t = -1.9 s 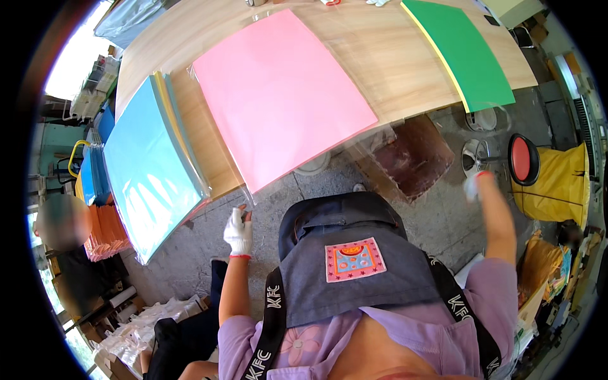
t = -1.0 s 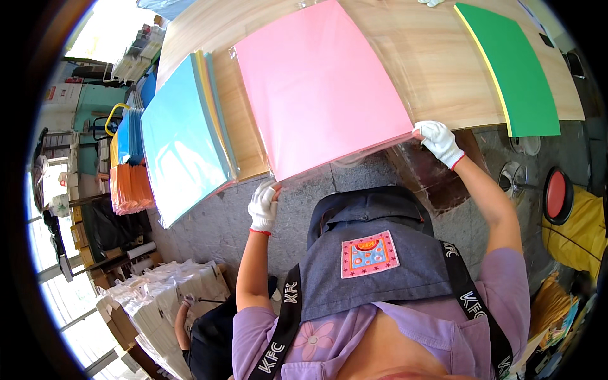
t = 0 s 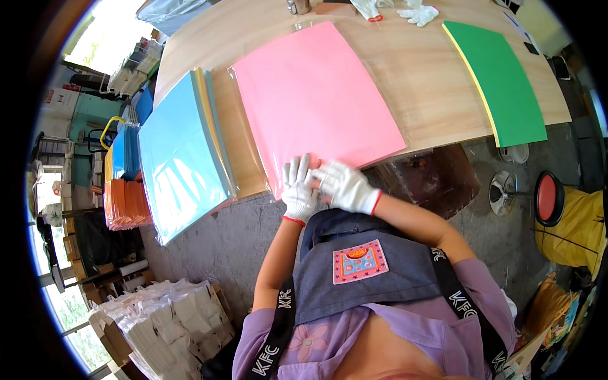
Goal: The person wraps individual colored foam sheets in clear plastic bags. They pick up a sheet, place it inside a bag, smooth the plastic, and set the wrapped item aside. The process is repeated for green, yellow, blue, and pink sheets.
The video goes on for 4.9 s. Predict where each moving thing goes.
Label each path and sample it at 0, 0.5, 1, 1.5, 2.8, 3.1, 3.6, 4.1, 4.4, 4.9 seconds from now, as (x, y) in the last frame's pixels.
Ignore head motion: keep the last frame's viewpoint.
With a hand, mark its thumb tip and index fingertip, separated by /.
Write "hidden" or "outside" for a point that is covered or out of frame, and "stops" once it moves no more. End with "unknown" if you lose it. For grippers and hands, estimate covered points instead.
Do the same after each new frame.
pink foam sheets in clear bag: (314, 104) (313, 101) (312, 98) (305, 91) (177, 152) stops
left hand: (312, 181)/(308, 166) (284, 176)/(270, 165) (271, 173)/(263, 166) (252, 155)/(256, 144) (153, 201)/(152, 192) (124, 191)/(115, 181) (351, 158)/(357, 144) (388, 178)/(394, 163) (378, 186)/(381, 172) (388, 183)/(393, 169)
right hand: (332, 189)/(327, 172) (388, 131)/(401, 124) (378, 96)/(383, 100) (389, 103)/(382, 107) (218, 165)/(232, 154) (325, 120)/(327, 112) (502, 147)/(513, 139) (505, 145)/(511, 137) (507, 144)/(511, 138) (512, 145)/(517, 134)

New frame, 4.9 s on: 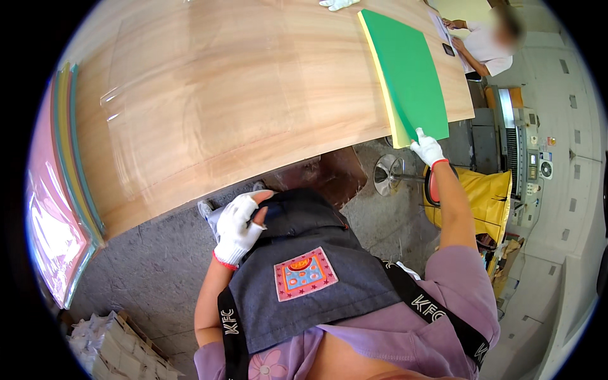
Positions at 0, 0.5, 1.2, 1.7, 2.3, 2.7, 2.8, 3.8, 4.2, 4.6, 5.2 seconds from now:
green foam sheets: (409, 76) (419, 74) (415, 77) (404, 133) (380, 143) (391, 141) (394, 143) (308, 169) (286, 196) (285, 228) (286, 234)
clear plastic bag: (195, 95) (195, 95) (195, 95) (195, 95) (195, 95) (195, 95) (195, 95) (185, 85) (177, 92) (181, 93) (188, 94)
left hand: (265, 210)/(269, 192) (401, 128)/(399, 132) (390, 124)/(390, 121) (366, 140)/(367, 143) (381, 183)/(373, 187) (409, 198)/(390, 199) (418, 202)/(394, 201) (183, 153)/(182, 138) (174, 162)/(181, 146) (185, 173)/(184, 146) (180, 147)/(188, 137)
right hand: (411, 142)/(417, 131) (409, 140)/(418, 134) (417, 134)/(410, 130) (403, 224)/(391, 221) (412, 147)/(409, 148) (408, 154)/(405, 152) (406, 157)/(404, 155) (360, 172)/(366, 161) (342, 200)/(350, 187) (338, 231)/(350, 215) (337, 241)/(349, 227)

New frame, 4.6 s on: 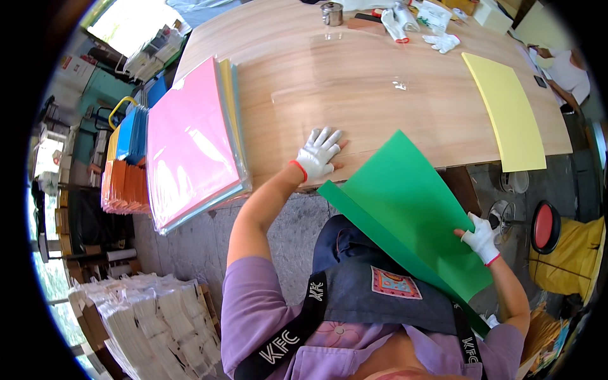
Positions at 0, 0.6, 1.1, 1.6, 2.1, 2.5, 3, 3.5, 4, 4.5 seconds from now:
green foam sheets: (413, 223) (413, 228) (410, 222) (414, 197) (404, 176) (400, 165) (397, 164) (398, 156) (365, 163) (356, 163)
clear plastic bag: (337, 109) (345, 109) (351, 109) (349, 107) (340, 97) (322, 94) (314, 98) (326, 65) (326, 65) (307, 73)
left hand: (341, 163)/(344, 143) (340, 143)/(348, 137) (344, 139)/(355, 139) (335, 142)/(337, 140) (307, 170)/(328, 164) (295, 172)/(298, 167) (344, 190)/(340, 179) (338, 141)/(336, 137) (293, 156)/(294, 154) (287, 158)/(291, 159)
right hand: (456, 231)/(466, 221) (453, 242)/(464, 233) (443, 221)/(452, 214) (459, 198)/(464, 186) (451, 176)/(455, 170) (445, 159)/(450, 156) (444, 156)/(446, 152) (438, 132)/(440, 138) (408, 132)/(410, 138) (389, 96)/(385, 93)

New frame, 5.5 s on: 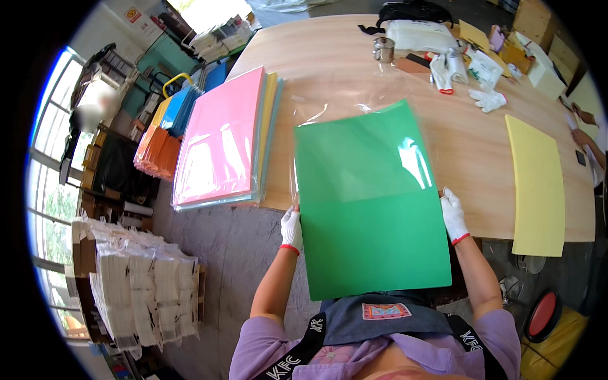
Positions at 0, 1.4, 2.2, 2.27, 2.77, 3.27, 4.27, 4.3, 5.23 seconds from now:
green foam sheets: (371, 199) (355, 160) (345, 163) (343, 165) (355, 164) (347, 169) (354, 167) stops
clear plastic bag: (363, 138) (356, 169) (330, 178) (326, 180) (342, 178) (336, 182) (346, 178) (347, 177) (356, 183)
left hand: (297, 207)/(303, 207) (285, 244)/(288, 245) (292, 242)/(296, 245) (292, 243)/(295, 245) (295, 219)/(296, 219) (290, 217)/(295, 220) (288, 246)/(292, 248) (289, 246)/(292, 248) (288, 252)/(301, 245)
right hand: (439, 199)/(440, 192) (400, 238)/(404, 224) (299, 227)/(295, 221) (299, 231)/(296, 224) (311, 263)/(319, 264) (313, 280)/(316, 279) (346, 266)/(350, 254) (374, 270)/(380, 257) (430, 242)/(417, 233)

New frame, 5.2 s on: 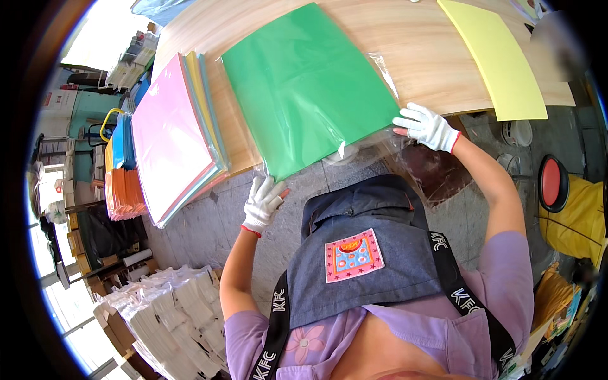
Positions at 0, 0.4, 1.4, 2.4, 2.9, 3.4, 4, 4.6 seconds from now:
green foam sheets: (307, 90) (308, 92) (307, 99) (300, 88) (289, 84) (178, 100) (173, 138) (167, 135)
clear plastic bag: (310, 95) (310, 96) (307, 99) (300, 88) (289, 84) (178, 100) (173, 138) (167, 135)
left hand: (280, 205)/(288, 191) (278, 204)/(281, 191) (260, 180)/(260, 178) (257, 159)/(251, 162) (221, 113)/(225, 112) (117, 170)/(124, 154) (146, 179)/(139, 175) (328, 78)/(325, 58)
right hand: (413, 132)/(396, 127) (413, 133)/(407, 126) (407, 111)/(411, 110) (370, 109)/(385, 116) (362, 101)/(357, 95) (256, 105)/(255, 91) (212, 126)/(224, 111) (496, 111)/(504, 116)

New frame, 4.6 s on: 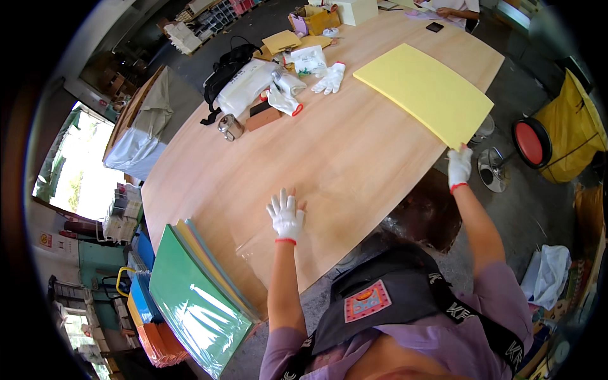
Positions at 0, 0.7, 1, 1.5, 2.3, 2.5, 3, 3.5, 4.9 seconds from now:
yellow foam sheets: (427, 92) (432, 95) (445, 133) (452, 162) (451, 193) (443, 205) (416, 226) (407, 248) (399, 249)
clear plastic bag: (280, 209) (280, 209) (280, 209) (280, 209) (280, 209) (280, 209) (293, 201) (294, 204) (297, 195)
left hand: (307, 212)/(295, 195) (393, 144)/(393, 145) (418, 150)/(429, 157) (444, 185)/(445, 182) (479, 228)/(473, 224) (491, 248)/(475, 242) (328, 257)/(320, 249) (331, 262)/(327, 248) (299, 279)/(296, 266)
right hand: (452, 150)/(461, 146) (461, 140)/(458, 139) (489, 188)/(484, 186) (492, 143)/(497, 140) (471, 174)/(468, 170) (473, 194)/(468, 187) (453, 197)/(448, 187) (441, 218)/(440, 198) (432, 226)/(429, 217)

